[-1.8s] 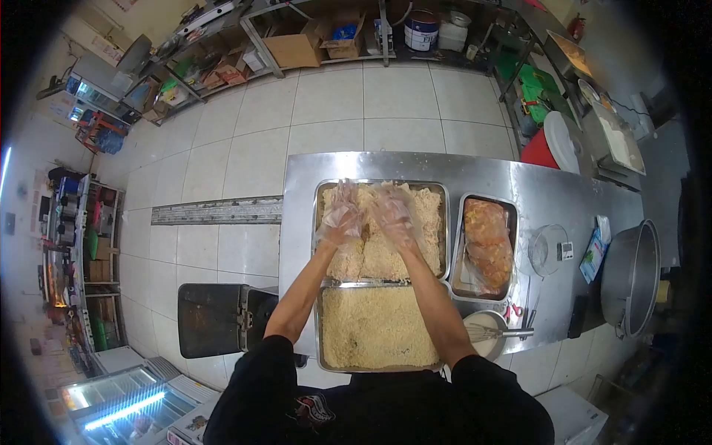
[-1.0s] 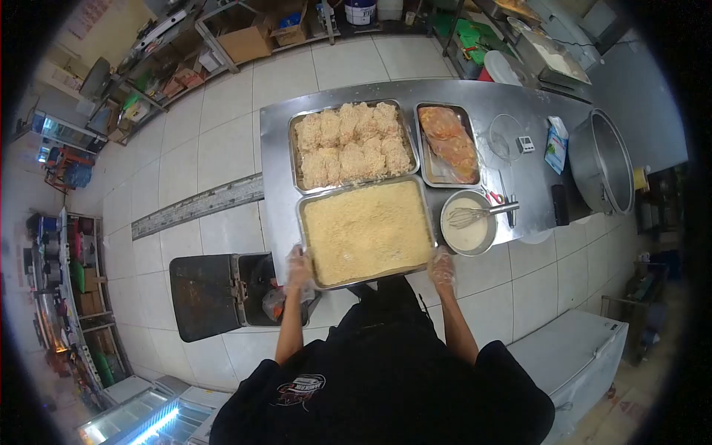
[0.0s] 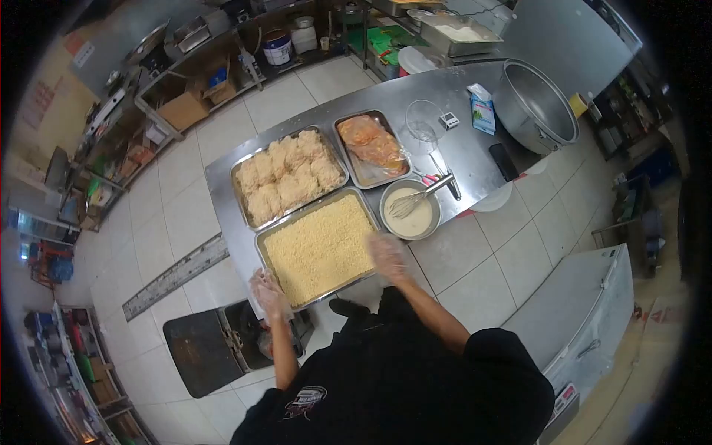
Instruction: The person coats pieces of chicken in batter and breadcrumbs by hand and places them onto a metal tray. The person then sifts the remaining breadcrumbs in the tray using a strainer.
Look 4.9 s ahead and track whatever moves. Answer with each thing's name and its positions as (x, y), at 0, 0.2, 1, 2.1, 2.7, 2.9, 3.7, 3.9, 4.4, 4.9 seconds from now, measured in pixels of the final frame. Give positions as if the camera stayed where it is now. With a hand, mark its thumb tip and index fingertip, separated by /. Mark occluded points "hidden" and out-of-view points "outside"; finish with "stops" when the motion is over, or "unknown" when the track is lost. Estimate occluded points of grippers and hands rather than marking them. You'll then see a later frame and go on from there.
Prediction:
wire strainer with metal handle: (424, 122) (424, 122) (424, 122) (381, 202) (337, 222) (348, 215) (333, 239) (337, 240) (336, 242) (346, 239)
left hand: (277, 272)/(267, 271) (293, 253)/(303, 236) (294, 255)/(281, 240) (265, 262)/(269, 246) (266, 252)/(266, 240) (270, 259)/(273, 248) (299, 246)/(288, 233) (271, 264)/(265, 245) (292, 242)/(296, 230) (296, 235)/(307, 226)
right hand: (372, 251)/(366, 237) (311, 265)/(301, 247) (396, 152)/(394, 145) (390, 207)/(390, 185) (368, 225)/(360, 216) (367, 234)/(367, 220) (343, 260)/(344, 255) (352, 256)/(356, 243) (349, 259)/(355, 243) (363, 254)/(366, 241)

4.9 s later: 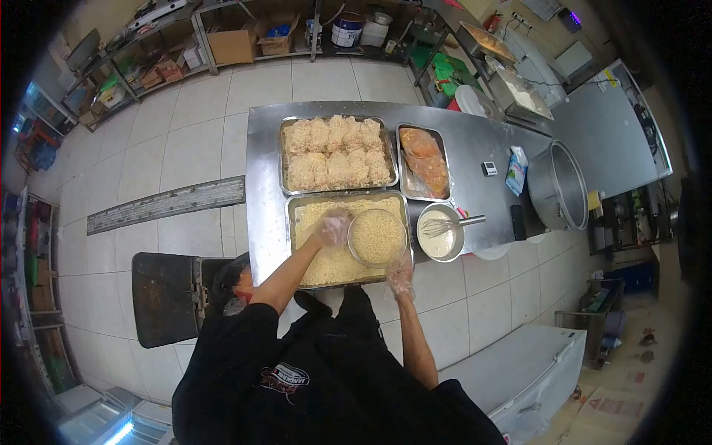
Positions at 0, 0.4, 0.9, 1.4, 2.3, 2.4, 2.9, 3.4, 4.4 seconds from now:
wire strainer with metal handle: (377, 237) (365, 235) (381, 230) (359, 237) (368, 251) (372, 249) (366, 248) (353, 255) (230, 308)
left hand: (334, 215)/(347, 211) (337, 247)/(327, 224) (345, 254)/(339, 232) (354, 230)/(349, 213) (284, 383)/(285, 381) (294, 397)/(294, 396) (245, 380)/(243, 375) (218, 355)/(219, 351) (220, 314)/(214, 298)
right hand: (394, 257)/(400, 247) (388, 253)/(396, 240) (394, 253)/(400, 240) (376, 260)/(384, 248) (389, 263)/(394, 249) (390, 265)/(397, 252) (379, 269)/(387, 258) (365, 277)/(379, 265) (253, 322)/(248, 315)

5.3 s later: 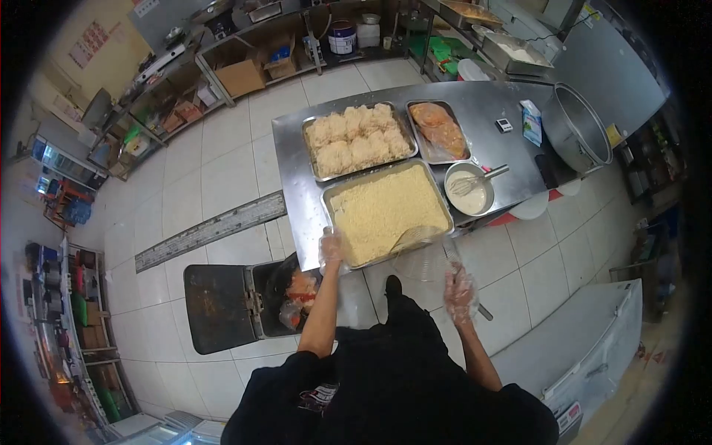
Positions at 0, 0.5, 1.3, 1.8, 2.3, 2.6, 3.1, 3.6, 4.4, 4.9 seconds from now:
metal tray of breadcrumbs: (387, 214) (367, 220) (378, 215) stops
wire strainer with metal handle: (422, 253) (442, 199) (415, 188) (399, 218) (378, 223) (396, 220) (392, 220) (390, 214) (384, 221) (384, 218)
left hand: (336, 230)/(331, 233) (317, 242)/(316, 240) (338, 235)/(331, 229) (355, 224)/(342, 214) (376, 221)/(371, 206) (331, 208)/(343, 195) (311, 229)/(318, 218) (266, 353)/(271, 346) (252, 365)/(261, 361) (264, 370)/(275, 369)
right hand: (443, 274)/(448, 266) (469, 215)/(472, 204) (441, 201)/(437, 176) (401, 242)/(428, 224) (379, 243)/(396, 231) (402, 241)/(410, 232) (406, 237)/(414, 226) (397, 238)/(408, 224) (391, 241)/(397, 239) (396, 236)/(396, 235)

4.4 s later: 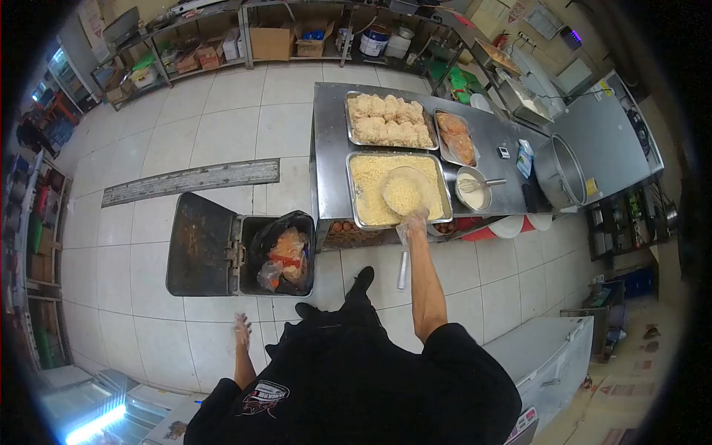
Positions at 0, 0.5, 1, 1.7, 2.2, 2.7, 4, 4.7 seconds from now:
metal tray of breadcrumbs: (398, 190) (398, 190) (398, 190) (398, 190) (398, 190) (398, 190) (392, 191) (410, 182)
wire strainer with metal handle: (406, 191) (403, 191) (400, 194) (271, 231) (281, 258) (313, 247) (461, 183) (427, 167)
left hand: (236, 313)/(243, 312) (246, 322)/(254, 325) (251, 321)/(260, 322) (234, 256)/(237, 251) (275, 245)/(268, 229) (267, 198)/(260, 190) (348, 192)/(337, 193) (362, 172)/(365, 164)
right hand: (408, 210)/(413, 210) (409, 210)/(409, 209) (420, 203)/(412, 206) (297, 234)/(291, 214) (292, 271)/(289, 263) (339, 256)/(338, 235) (478, 195)/(483, 185) (446, 181)/(443, 167)

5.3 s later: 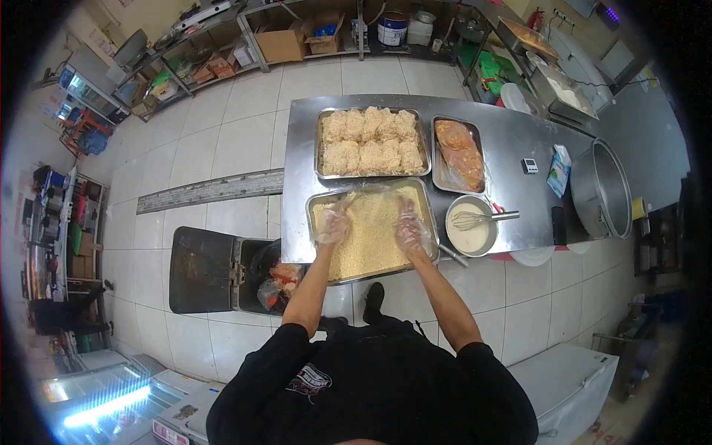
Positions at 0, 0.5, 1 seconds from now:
wire strainer with metal handle: (375, 208) (391, 222) (384, 226)
left hand: (342, 212)/(340, 199) (342, 219)/(337, 211) (377, 217)/(373, 197)
right hand: (412, 219)/(407, 201) (396, 245)/(402, 237) (385, 251)/(388, 252)

